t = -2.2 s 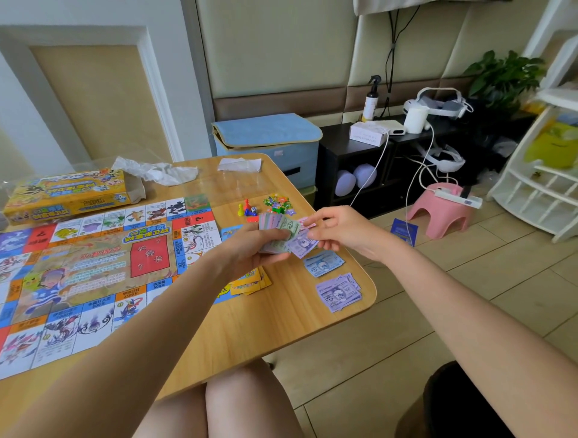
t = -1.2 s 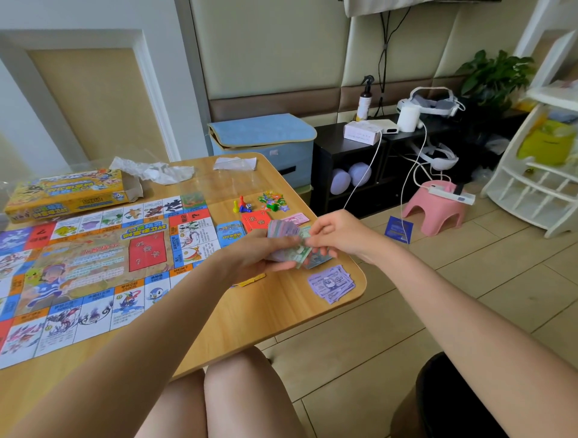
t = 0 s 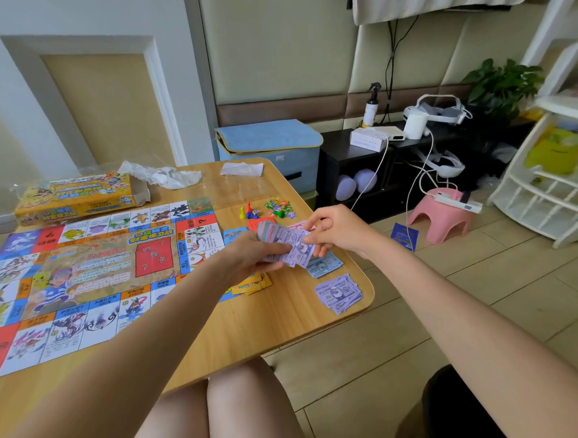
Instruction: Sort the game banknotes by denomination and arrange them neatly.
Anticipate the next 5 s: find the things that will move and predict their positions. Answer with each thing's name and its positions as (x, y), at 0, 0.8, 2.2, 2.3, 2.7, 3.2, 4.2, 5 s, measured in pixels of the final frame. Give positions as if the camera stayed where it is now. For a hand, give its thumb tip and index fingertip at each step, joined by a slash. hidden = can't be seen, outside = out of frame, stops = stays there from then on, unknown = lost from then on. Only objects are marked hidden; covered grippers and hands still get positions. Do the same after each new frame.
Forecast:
stack of mixed game banknotes: (276, 239) (284, 239) (301, 274) (303, 274) (298, 270) (298, 270) (279, 240) (268, 230)
purple banknote: (296, 247) (310, 256) (339, 293) stops
blue banknote: hidden hidden (307, 278) (309, 278) (304, 275) (303, 274) (312, 250) (322, 264)
green banknote: hidden hidden hidden hidden hidden hidden (290, 242) (309, 223)
left hand: (291, 249)/(288, 244) (303, 251)/(301, 242) (312, 285)/(307, 280) (314, 284)/(309, 280) (310, 282)/(305, 278) (310, 280)/(304, 276) (292, 243)/(290, 241) (283, 230)/(288, 231)
right hand: (303, 242)/(304, 233) (313, 252)/(307, 234) (350, 310)/(327, 279) (348, 304)/(331, 282) (341, 300)/(327, 273) (343, 297)/(327, 277) (315, 247)/(322, 251) (314, 223)/(314, 224)

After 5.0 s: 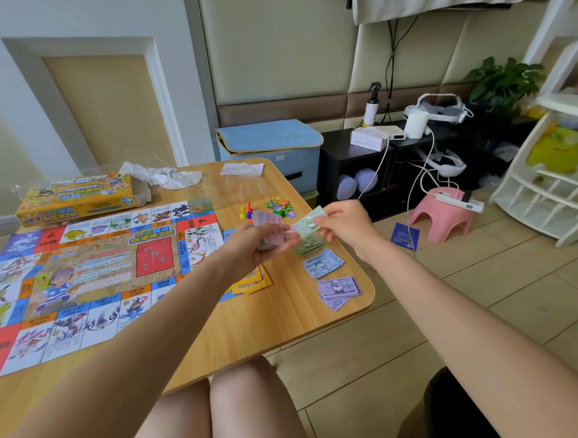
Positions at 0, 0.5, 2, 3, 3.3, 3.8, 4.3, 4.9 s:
stack of mixed game banknotes: (268, 229) (266, 235) (270, 229) (287, 247) (287, 241) (272, 231) (274, 239) (279, 234)
green banknote: (309, 222) (306, 246) (309, 244) (309, 244) hidden hidden hidden hidden
pink banknote: (270, 230) (272, 239) hidden (301, 226) stops
blue banknote: hidden hidden (288, 236) (320, 263) stops
green banknote: hidden hidden hidden (292, 250) (297, 249) (295, 240) (305, 245) (312, 242)
left hand: (283, 230)/(288, 231) (281, 237)/(283, 234) (280, 231)/(283, 228) (294, 255)/(290, 250) (299, 249)/(298, 245) (285, 241)/(286, 234) (287, 246)/(284, 243) (293, 241)/(294, 238)
right hand: (314, 222)/(314, 223) (304, 233)/(315, 224) (293, 230)/(288, 220) (324, 259)/(320, 246) (302, 240)/(306, 238) (296, 234)/(298, 230) (310, 237)/(322, 237) (289, 226)/(296, 226)

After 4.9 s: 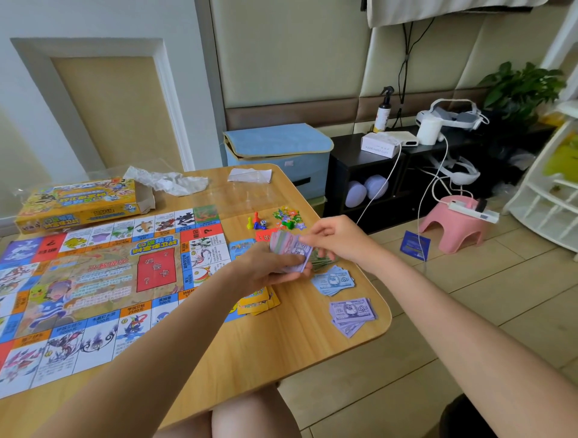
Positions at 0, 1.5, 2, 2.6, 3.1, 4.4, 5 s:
stack of mixed game banknotes: (289, 249) (309, 299) (311, 275) (302, 260) (267, 237) (294, 262) (283, 248)
purple banknote: (297, 253) (353, 312) (350, 305) stops
pink banknote: hidden (315, 304) (316, 279) (320, 265) (305, 238) (310, 241) (310, 241)
blue banknote: hidden hidden hidden (303, 259) (272, 239) (335, 282) (335, 282)
left hand: (303, 258)/(304, 254) (320, 314)/(323, 318) (322, 287)/(322, 283) (316, 262)/(319, 261) (278, 242)/(282, 243) (308, 272)/(310, 268) (300, 260)/(301, 250)
right hand: (299, 241)/(307, 241) (348, 300)/(353, 284) (360, 316)/(341, 295) (322, 255)/(329, 256) (313, 235)/(318, 239) (319, 254)/(328, 257) (309, 255)/(310, 245)

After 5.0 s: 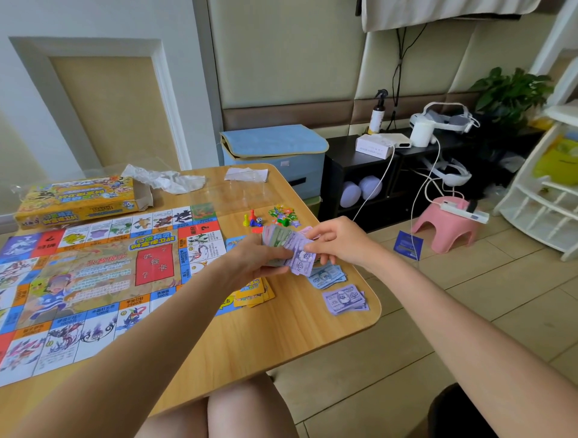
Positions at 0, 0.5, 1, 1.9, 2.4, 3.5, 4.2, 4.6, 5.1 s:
stack of mixed game banknotes: (278, 243) (290, 245) (303, 285) (307, 281) (307, 278) (279, 241) (278, 240) (272, 246) (286, 241)
purple banknote: (303, 255) (316, 260) (344, 301) stops
green banknote: (282, 240) (294, 243) (307, 287) (311, 285) (310, 282) (297, 252) (298, 256) (315, 243) (315, 252)
purple banknote: hidden hidden hidden hidden hidden hidden hidden (273, 247) (287, 242)
left hand: (294, 255)/(295, 245) (308, 256)/(308, 252) (315, 295)/(315, 295) (319, 295)/(319, 293) (317, 287)/(319, 285) (295, 243)/(294, 242) (295, 237)/(294, 238) (284, 236)/(288, 244) (296, 230)/(295, 235)
right hand: (303, 250)/(304, 240) (315, 254)/(318, 251) (348, 287)/(366, 293) (353, 313)/(337, 286) (346, 304)/(335, 279) (302, 247)/(309, 243) (302, 249)/(301, 238) (320, 241)/(325, 241) (321, 245)/(331, 249)

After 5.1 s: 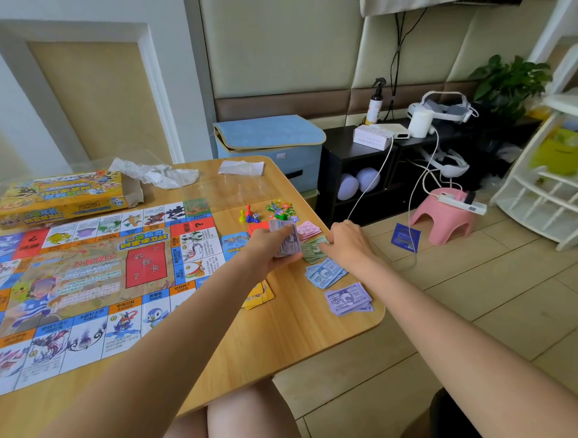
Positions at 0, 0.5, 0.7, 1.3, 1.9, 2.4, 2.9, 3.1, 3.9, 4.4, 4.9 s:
stack of mixed game banknotes: (284, 238) (287, 244) (289, 252) (306, 270) (278, 251) (290, 250) (271, 244) (280, 246) (302, 267) (298, 254) (266, 234)
purple banknote: (286, 239) (293, 248) (307, 263) (344, 299) (345, 297) (345, 297) (345, 297) (345, 297) hidden hidden hidden
blue banknote: hidden hidden hidden (310, 274) (324, 268) (327, 273) stops
green banknote: hidden hidden hidden hidden (282, 255) (305, 265) (312, 249) (319, 247) (319, 247) hidden hidden
purple banknote: hidden hidden hidden hidden hidden hidden (275, 247) (285, 249) (344, 299) stops
green banknote: hidden hidden hidden hidden hidden hidden hidden hidden (304, 271) (313, 268) (316, 249)
pink banknote: hidden hidden hidden hidden hidden hidden hidden hidden hidden (306, 251) (272, 236)
left hand: (296, 226)/(294, 232) (302, 240)/(305, 244) (303, 253)/(308, 248) (321, 277)/(314, 272) (290, 253)/(291, 249) (305, 251)/(302, 253) (285, 245)/(285, 245) (296, 248)/(293, 249) (319, 259)/(324, 272) (311, 264)/(310, 259) (278, 240)/(279, 239)
right hand: (321, 241)/(332, 245) (300, 239)/(304, 238) (317, 260)/(313, 248) (349, 287)/(350, 277) (333, 261)/(332, 256) (306, 251)/(311, 251) (321, 243)/(327, 240) (302, 226)/(310, 228) (349, 292)/(355, 288) (317, 260)/(320, 253) (319, 240)/(318, 235)

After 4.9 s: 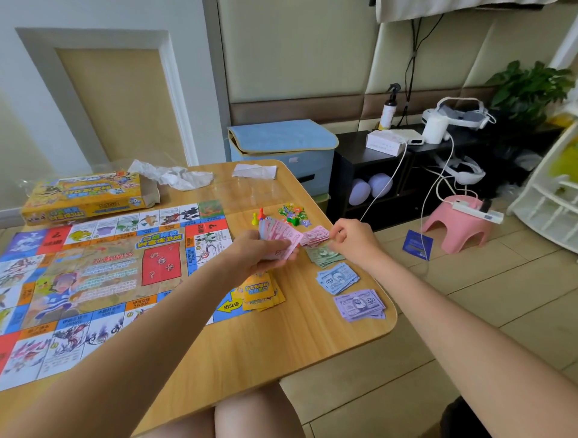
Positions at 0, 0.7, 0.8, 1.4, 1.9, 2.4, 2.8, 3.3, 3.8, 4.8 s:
stack of mixed game banknotes: (279, 238) (277, 234) (277, 234) (281, 234) (262, 234) (276, 237) (286, 239) (282, 237) (277, 242) (300, 250)
pink banknote: (285, 239) (300, 241) (301, 243) (306, 243) (318, 221) (310, 234) (310, 234) (310, 234) (310, 234) hidden
green banknote: hidden hidden hidden (282, 234) (263, 234) (280, 238) (300, 243) (315, 236) (321, 243) (335, 258)
left hand: (290, 244)/(291, 243) (294, 241)/(292, 239) (296, 242)/(293, 241) (298, 233)/(299, 235) (273, 225)/(279, 231) (293, 235)/(294, 238) (297, 236)/(300, 235) (300, 240)/(293, 239) (292, 240)/(292, 241) (316, 248)/(321, 250)
right hand: (330, 245)/(329, 240) (306, 238)/(304, 225) (307, 238)/(303, 226) (306, 241)/(312, 233) (323, 219)/(329, 222) (304, 216)/(317, 217) (305, 234)/(303, 227) (320, 230)/(313, 223) (329, 235)/(335, 241) (309, 243)/(311, 237)

